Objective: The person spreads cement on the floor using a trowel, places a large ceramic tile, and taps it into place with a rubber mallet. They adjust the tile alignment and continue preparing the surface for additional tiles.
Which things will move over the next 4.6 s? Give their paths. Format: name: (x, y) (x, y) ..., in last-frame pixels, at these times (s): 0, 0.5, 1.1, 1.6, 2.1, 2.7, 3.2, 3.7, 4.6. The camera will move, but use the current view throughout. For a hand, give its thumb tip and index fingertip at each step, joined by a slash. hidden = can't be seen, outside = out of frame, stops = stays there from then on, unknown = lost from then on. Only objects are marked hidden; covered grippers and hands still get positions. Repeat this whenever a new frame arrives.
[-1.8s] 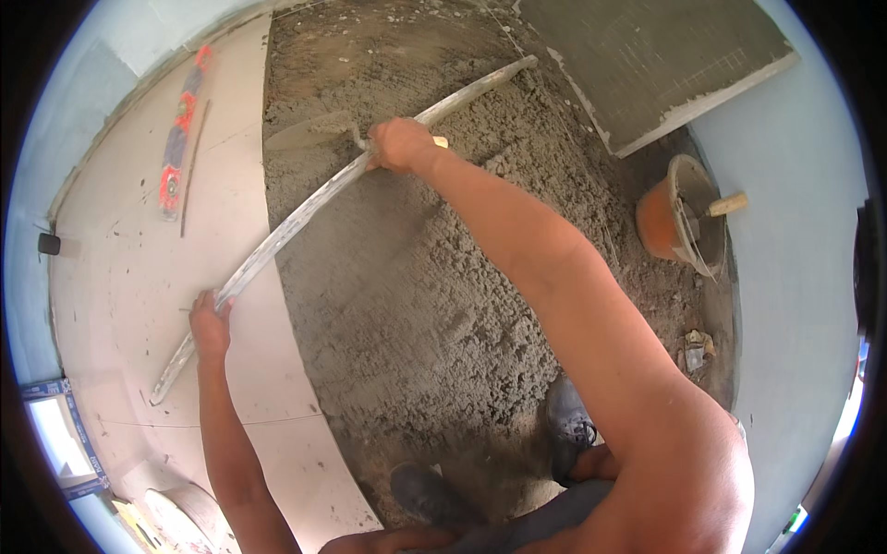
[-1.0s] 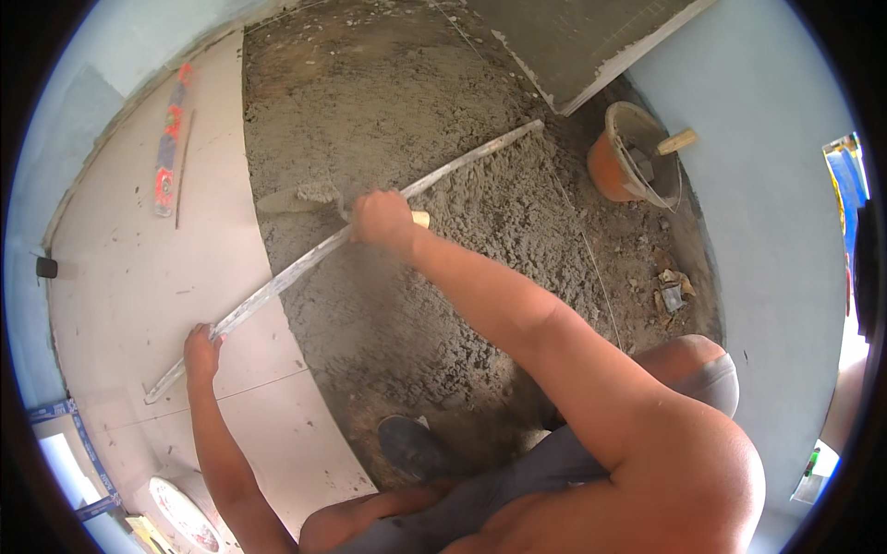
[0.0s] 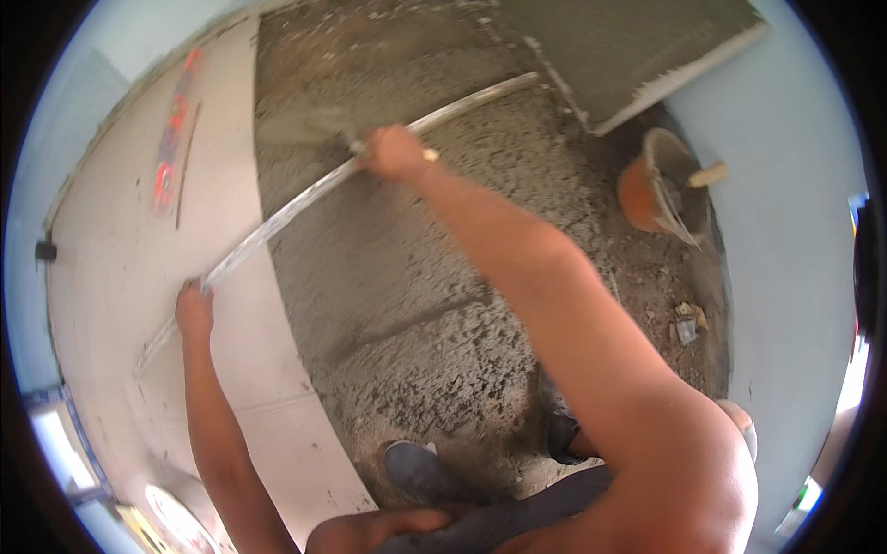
long metal straightedge: (319, 188) (300, 205) (373, 248) (368, 318) (360, 380) (323, 302) (395, 350) (263, 206) (201, 208)
wooden-handled trowel: (340, 136) (398, 99) (429, 186) (448, 258) (469, 313) (432, 209) (456, 304) (621, 125) (607, 205)
left hand: (212, 290)/(199, 278) (200, 299)/(195, 286) (199, 330)/(197, 312) (209, 356)/(205, 339) (226, 390)/(223, 374) (207, 352)/(203, 336) (243, 397)/(229, 378) (182, 363)/(171, 362) (195, 330)/(193, 346)
right hand: (360, 167)/(373, 148) (418, 141)/(428, 111) (451, 228)/(463, 208) (473, 295)/(490, 272) (491, 344)/(515, 327) (454, 246)/(476, 230) (489, 320)/(501, 305) (628, 196)/(646, 169) (622, 217)/(628, 218)

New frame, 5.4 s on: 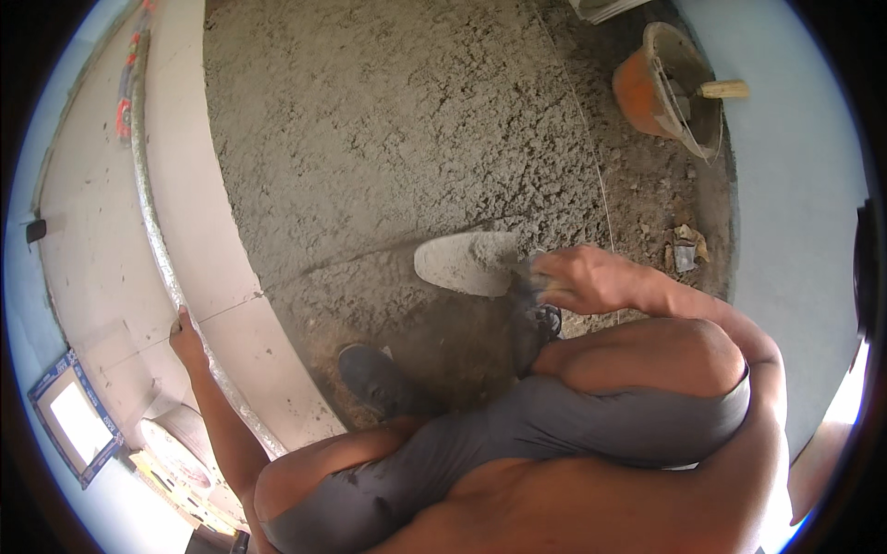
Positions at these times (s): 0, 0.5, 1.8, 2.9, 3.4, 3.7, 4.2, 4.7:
wooden-handled trowel: (506, 269) (579, 193) (441, 204) (383, 242) (229, 4) (232, 11) (216, 151) (318, 329)
left hand: (182, 309)/(192, 325) (182, 319)/(188, 329) (419, 373)/(417, 386) (277, 322)/(279, 327) (225, 277)/(212, 271) stops
right hand: (552, 291)/(542, 265) (600, 225)/(603, 206) (478, 245)/(481, 228) (434, 256)/(416, 238) (231, 10)/(250, 9) (215, 15)/(235, 11) (219, 157)/(248, 154) (341, 332)/(360, 307)

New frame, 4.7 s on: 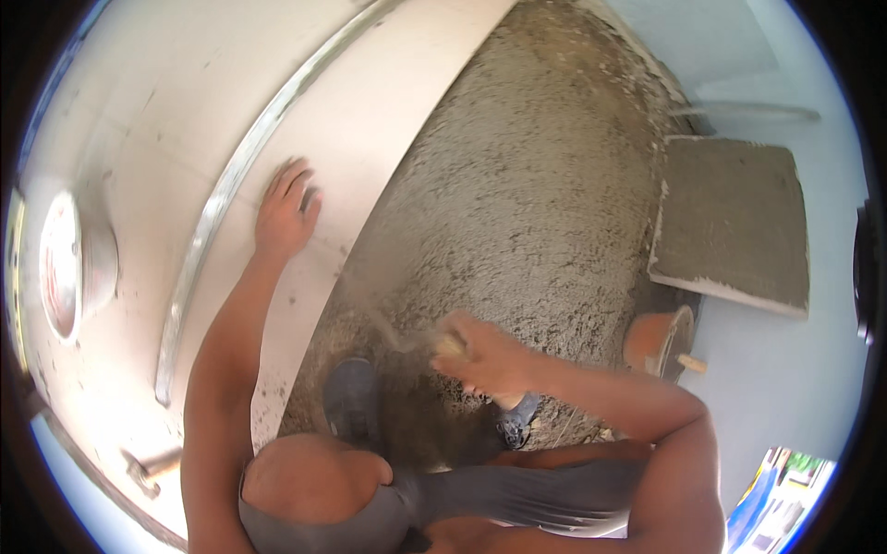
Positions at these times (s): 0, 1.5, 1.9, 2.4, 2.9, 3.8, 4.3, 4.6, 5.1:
wooden-handled trowel: (402, 332) (530, 397) (499, 381) (602, 226) (644, 179) (636, 209) (572, 390) (515, 396) (518, 320)
left hand: (316, 194)/(311, 174) (283, 260)/(267, 213) (283, 278)/(265, 215) (279, 289)/(261, 219) (280, 296)/(261, 227) (270, 289)/(258, 223) (288, 284)/(268, 215) (289, 285)/(269, 215) (291, 293)/(270, 221)
right hand: (440, 353)/(454, 345) (539, 415)/(543, 409) (513, 403)/(513, 392) (622, 255)/(614, 251) (639, 181)/(639, 184) (639, 210)/(637, 214) (592, 408)/(594, 400) (528, 406)/(531, 402) (558, 338)/(545, 328)

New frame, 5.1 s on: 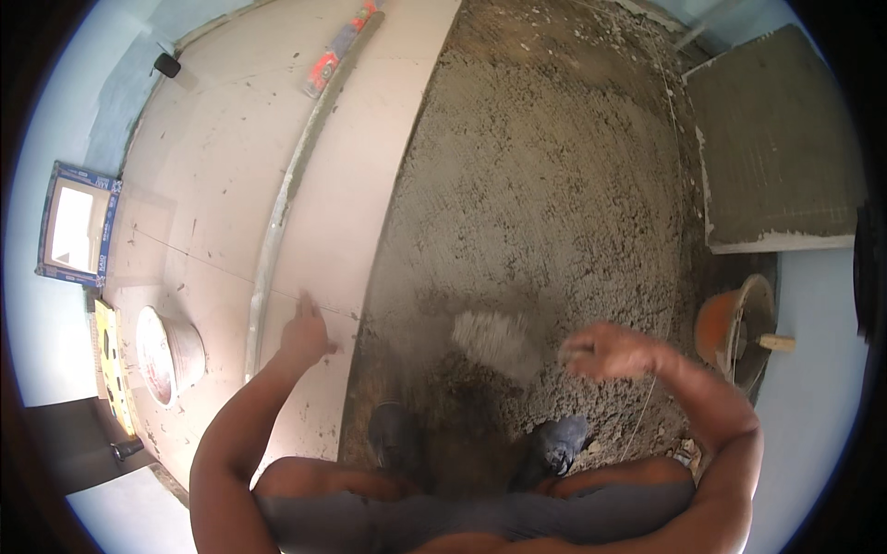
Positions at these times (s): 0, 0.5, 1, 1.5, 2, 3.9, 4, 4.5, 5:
wooden-handled trowel: (527, 350) (525, 56) (484, 79) (568, 112) (547, 421) (529, 95) (542, 96) (658, 194) (612, 417)
right hand: (568, 365)/(566, 352) (543, 79)/(542, 63) (485, 72)/(492, 86) (579, 128)/(589, 123) (571, 434)/(585, 433) (534, 98)/(533, 100) (531, 100)/(533, 100) (663, 220)/(667, 219) (630, 438)/(638, 435)

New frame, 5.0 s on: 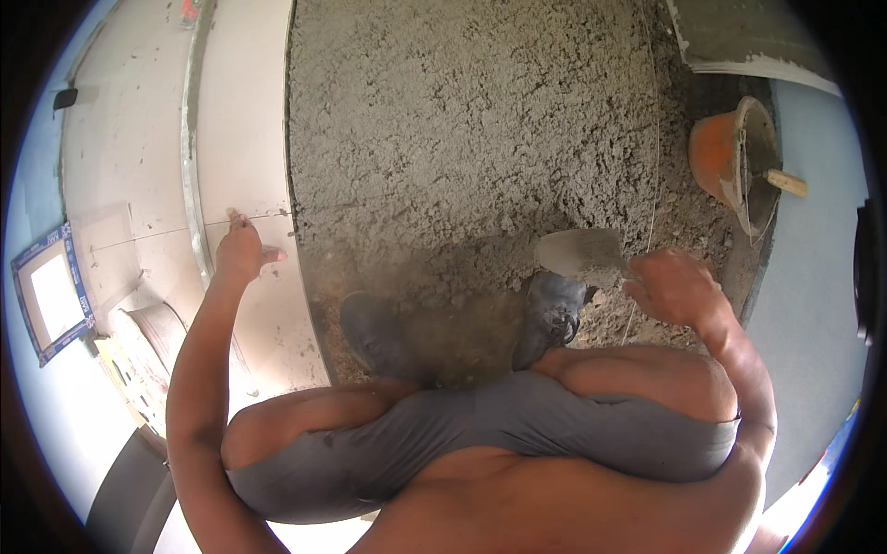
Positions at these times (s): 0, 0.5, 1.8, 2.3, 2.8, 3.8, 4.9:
wooden-handled trowel: (607, 259) (516, 272) outside (622, 3) (623, 227) (604, 377) (726, 310)
left hand: (278, 258)/(238, 218) (279, 259)/(236, 219) (277, 275)/(238, 236) (277, 278)/(243, 239) (352, 464)/(334, 443) (404, 553)/(377, 525) (422, 553)/(396, 530)
right hand: (635, 283)/(644, 279) (532, 290)/(542, 282) outside outside/(631, 6) (624, 244)/(626, 255) (660, 416)/(667, 399) (730, 339)/(734, 329)

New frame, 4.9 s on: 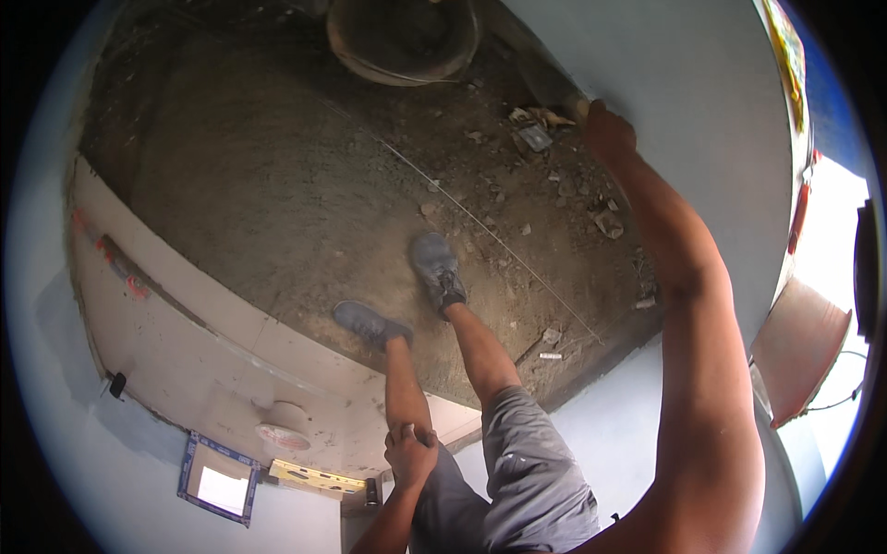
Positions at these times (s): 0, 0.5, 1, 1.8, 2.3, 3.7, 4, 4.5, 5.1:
wooden-handled trowel: (571, 100) (572, 120) (501, 89) (431, 60) stops
left hand: (435, 435)/(413, 426) (433, 430)/(413, 421) (422, 423)/(404, 414) (392, 430)/(387, 420) (368, 405)/(376, 402) unknown
right hand: (581, 129)/(582, 116) (586, 148)/(567, 168) (516, 121)/(504, 135) (600, 363)/(599, 346) unknown

